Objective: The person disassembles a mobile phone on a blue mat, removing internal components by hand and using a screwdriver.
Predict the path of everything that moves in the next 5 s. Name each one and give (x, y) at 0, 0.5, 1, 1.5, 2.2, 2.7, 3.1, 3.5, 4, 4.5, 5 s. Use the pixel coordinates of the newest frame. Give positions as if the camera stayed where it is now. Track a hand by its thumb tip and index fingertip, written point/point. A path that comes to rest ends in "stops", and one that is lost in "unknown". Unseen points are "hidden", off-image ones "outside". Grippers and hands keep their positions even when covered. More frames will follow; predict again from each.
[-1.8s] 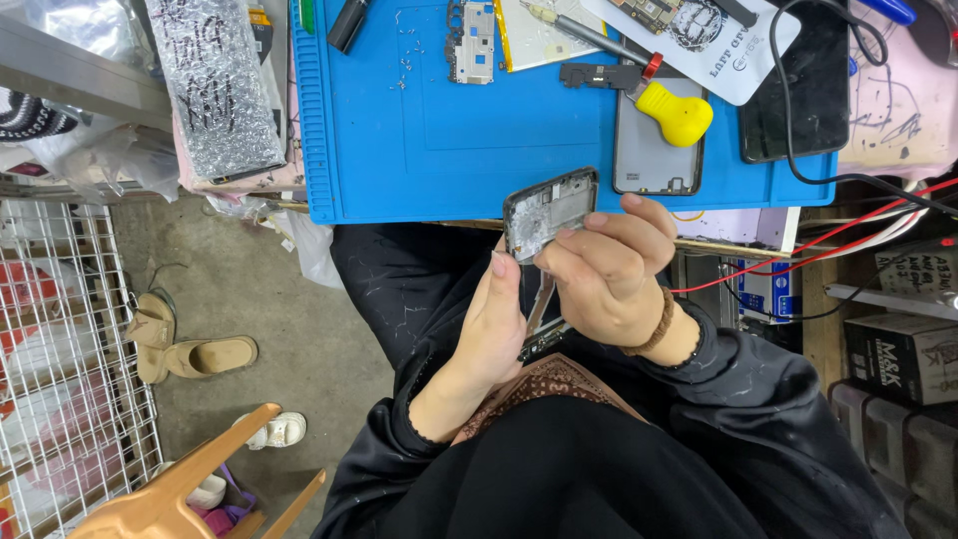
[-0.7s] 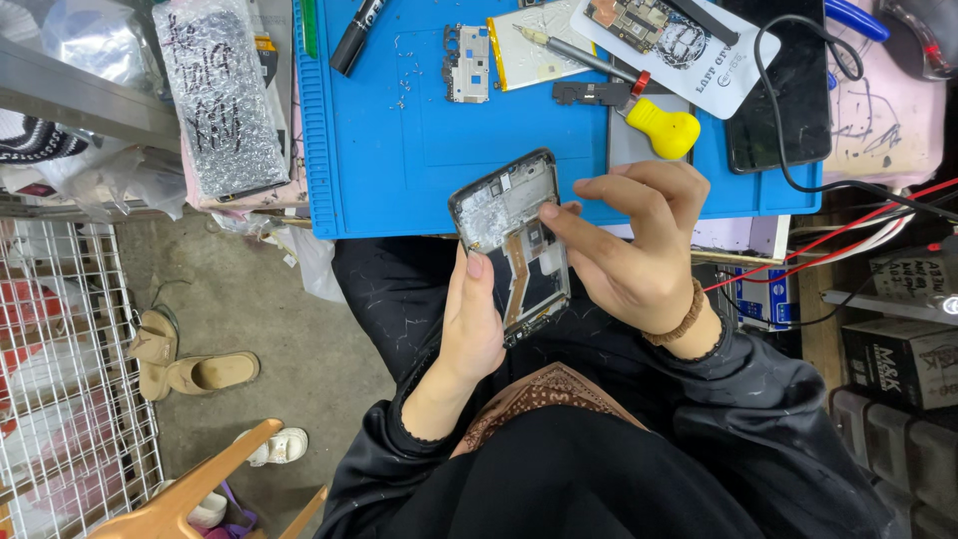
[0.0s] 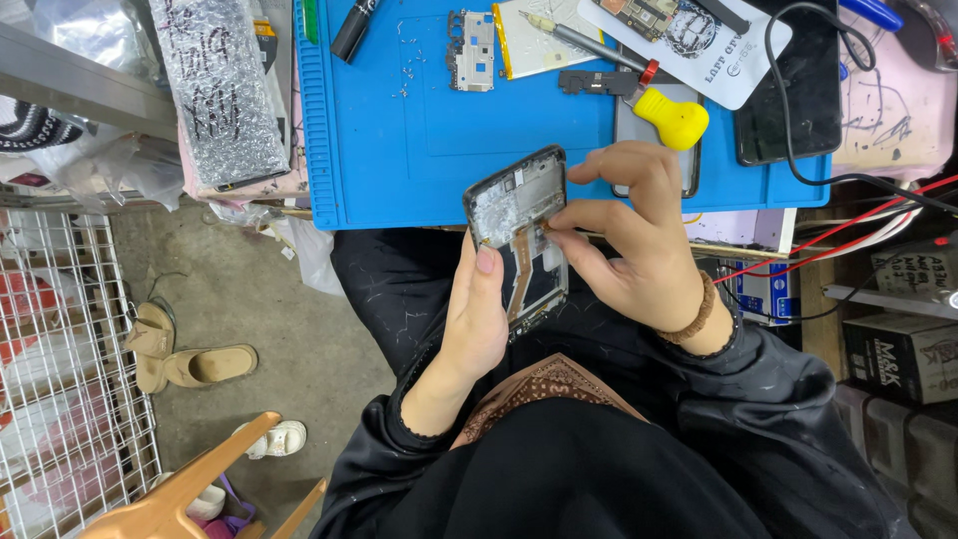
phone chassis with orange flex cable: (524, 249) (524, 250) (481, 197) (527, 145) (514, 136) (504, 141) stops
black plastic speaker cover: (597, 84) (597, 84) (597, 84) (597, 84) (592, 70) (603, 113) (582, 143) (584, 128) stops
left hand: (484, 251)/(513, 199) (498, 244)/(514, 191) (489, 210)/(480, 155) (505, 201)/(406, 113) (540, 196)/(511, 73) (584, 178)/(552, 95) (578, 176)/(563, 147) (577, 176)/(565, 151) (569, 185)/(550, 160) (561, 189)/(567, 156) (564, 189)/(570, 165)
right hand: (552, 237)/(560, 216) (565, 235)/(559, 220) (541, 280)/(539, 177) (583, 210)/(564, 126) (610, 90)/(598, 67) (611, 135)/(592, 94) (614, 120)/(568, 101) (608, 126)/(603, 95) (606, 109)/(594, 84) (596, 98)/(585, 75) (585, 134)/(576, 94)

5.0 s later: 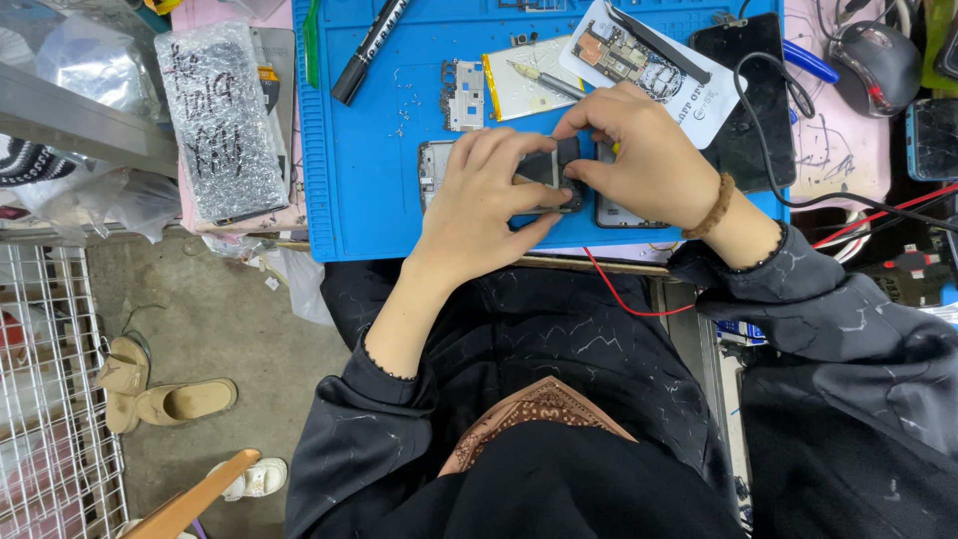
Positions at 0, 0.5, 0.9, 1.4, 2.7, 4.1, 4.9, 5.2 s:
left hand: (555, 222)/(561, 200) (552, 218)/(560, 195) (565, 219)/(567, 197) (560, 218)/(549, 168) (553, 216)/(549, 194) (559, 215)/(564, 180) (564, 215)/(562, 195) (568, 218)/(563, 193)
right hand: (572, 172)/(563, 137) (593, 163)/(551, 124) (585, 184)/(553, 128) (577, 209)/(546, 121) (575, 216)/(539, 134) (578, 206)/(564, 97) (591, 206)/(576, 101) (585, 201)/(582, 100)

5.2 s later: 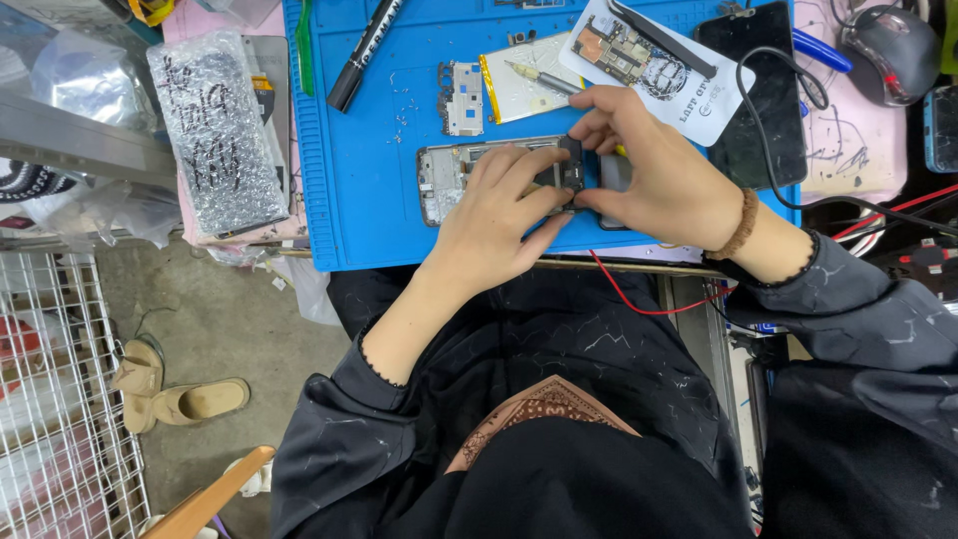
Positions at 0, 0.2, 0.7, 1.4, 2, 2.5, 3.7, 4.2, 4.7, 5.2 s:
left hand: (566, 221)/(560, 197) (563, 219)/(559, 192) (562, 218)/(558, 192) (563, 218)/(558, 193) (562, 217)/(556, 171) (564, 204)/(551, 175) (550, 215)/(558, 181) (552, 218)/(562, 191) (550, 221)/(560, 197) (550, 222)/(553, 205)
right hand: (583, 204)/(577, 102) (580, 197)/(578, 105) (572, 154)/(558, 90) (622, 168)/(574, 119) (581, 188)/(560, 106) (578, 174)/(558, 100) (572, 152)/(567, 133) (567, 175)/(571, 152) (570, 179)/(554, 104) (585, 187)/(558, 122)

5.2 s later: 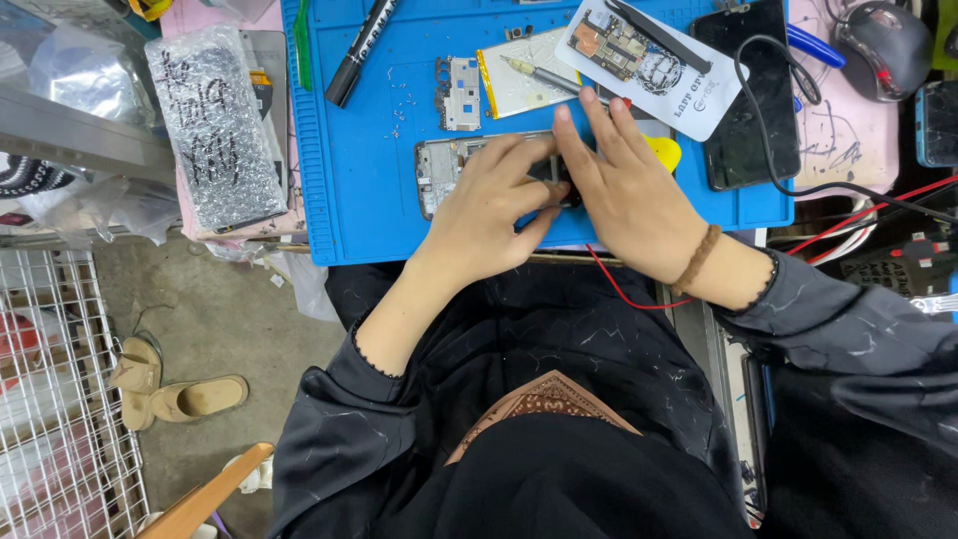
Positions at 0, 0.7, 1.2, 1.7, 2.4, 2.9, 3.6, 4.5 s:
phone chassis with orange flex cable: (497, 175) (494, 173) (495, 176) (488, 135) (517, 182) (568, 218) (568, 210) (512, 169)
black plastic speaker cover: (567, 174) (564, 162) (575, 171) (566, 220) (576, 284) (584, 322) (580, 306) (535, 269)
left hand: (553, 215)/(555, 199) (556, 215)/(559, 188) (553, 209)/(558, 199) (579, 255)/(548, 187) (583, 294)/(586, 259) (597, 337)/(603, 299) (581, 314)/(586, 305) (500, 225)/(536, 161)
right hand: (587, 181)/(561, 114) (598, 140)/(572, 69) (579, 163)/(562, 139) (607, 208)/(607, 182) (602, 282)/(592, 268) (614, 318)/(600, 277) (608, 298)/(586, 273) (564, 272)/(563, 241)

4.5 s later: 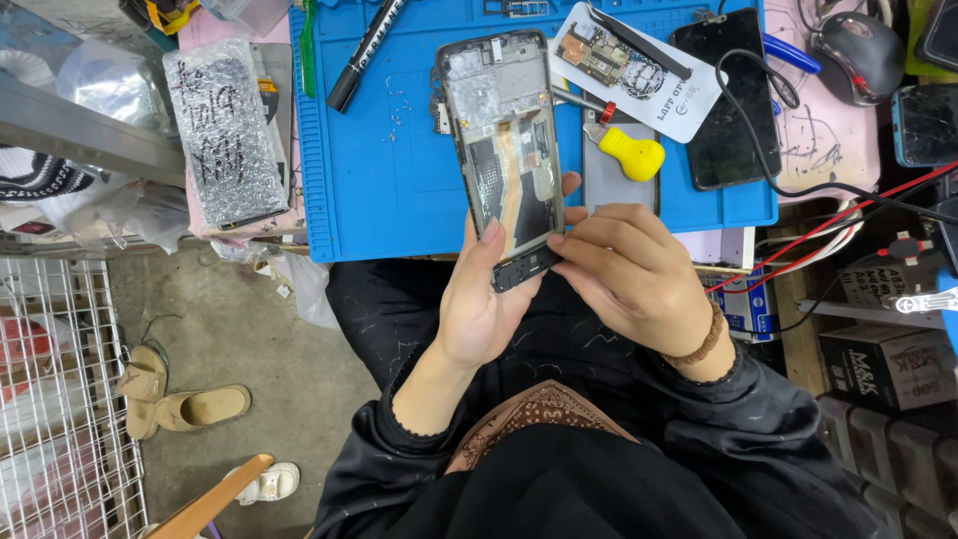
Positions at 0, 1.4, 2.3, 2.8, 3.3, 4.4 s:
phone chassis with orange flex cable: (506, 168) (514, 170) (524, 191) (532, 199) (542, 200) (534, 210)
black plastic speaker cover: (528, 265) (621, 258) (608, 334) (596, 334) (598, 334) (680, 346)
left hand: (494, 221)/(529, 161) (487, 217)/(559, 172) (516, 277)/(546, 182) (531, 274)/(549, 191) (532, 272)/(563, 200) (559, 308)/(556, 215)
right hand: (557, 269)/(555, 237) (625, 257)/(622, 241) (564, 287)/(577, 271) (577, 287)/(579, 271) (576, 298)/(582, 277) (599, 312)/(621, 297)

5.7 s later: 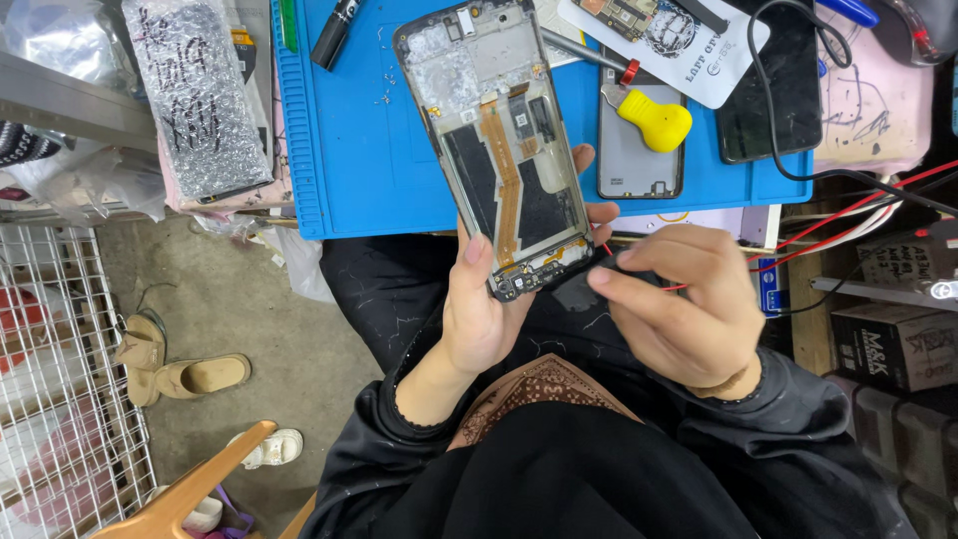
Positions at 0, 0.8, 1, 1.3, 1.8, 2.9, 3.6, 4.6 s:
phone chassis with orange flex cable: (497, 157) (489, 165) (491, 166) (495, 166) (490, 155) (535, 166) (537, 165) (492, 193)
black plastic speaker cover: (596, 284) (549, 279) (550, 279) (552, 281) (549, 261) (565, 282) (572, 270) (569, 229)
left hand: (476, 231)/(532, 145) (490, 262)/(537, 159) (487, 265)/(539, 156) (481, 263)/(548, 157) (551, 268)/(536, 149) (555, 279)/(547, 205) (519, 268)/(545, 317) (542, 269)/(554, 252)
right hand: (614, 276)/(602, 271) (589, 285)/(567, 280) (588, 286)/(566, 278) (590, 297)/(565, 281) (583, 279)/(562, 266) (599, 283)/(608, 281) (615, 248)/(608, 271) (582, 193)/(559, 210)

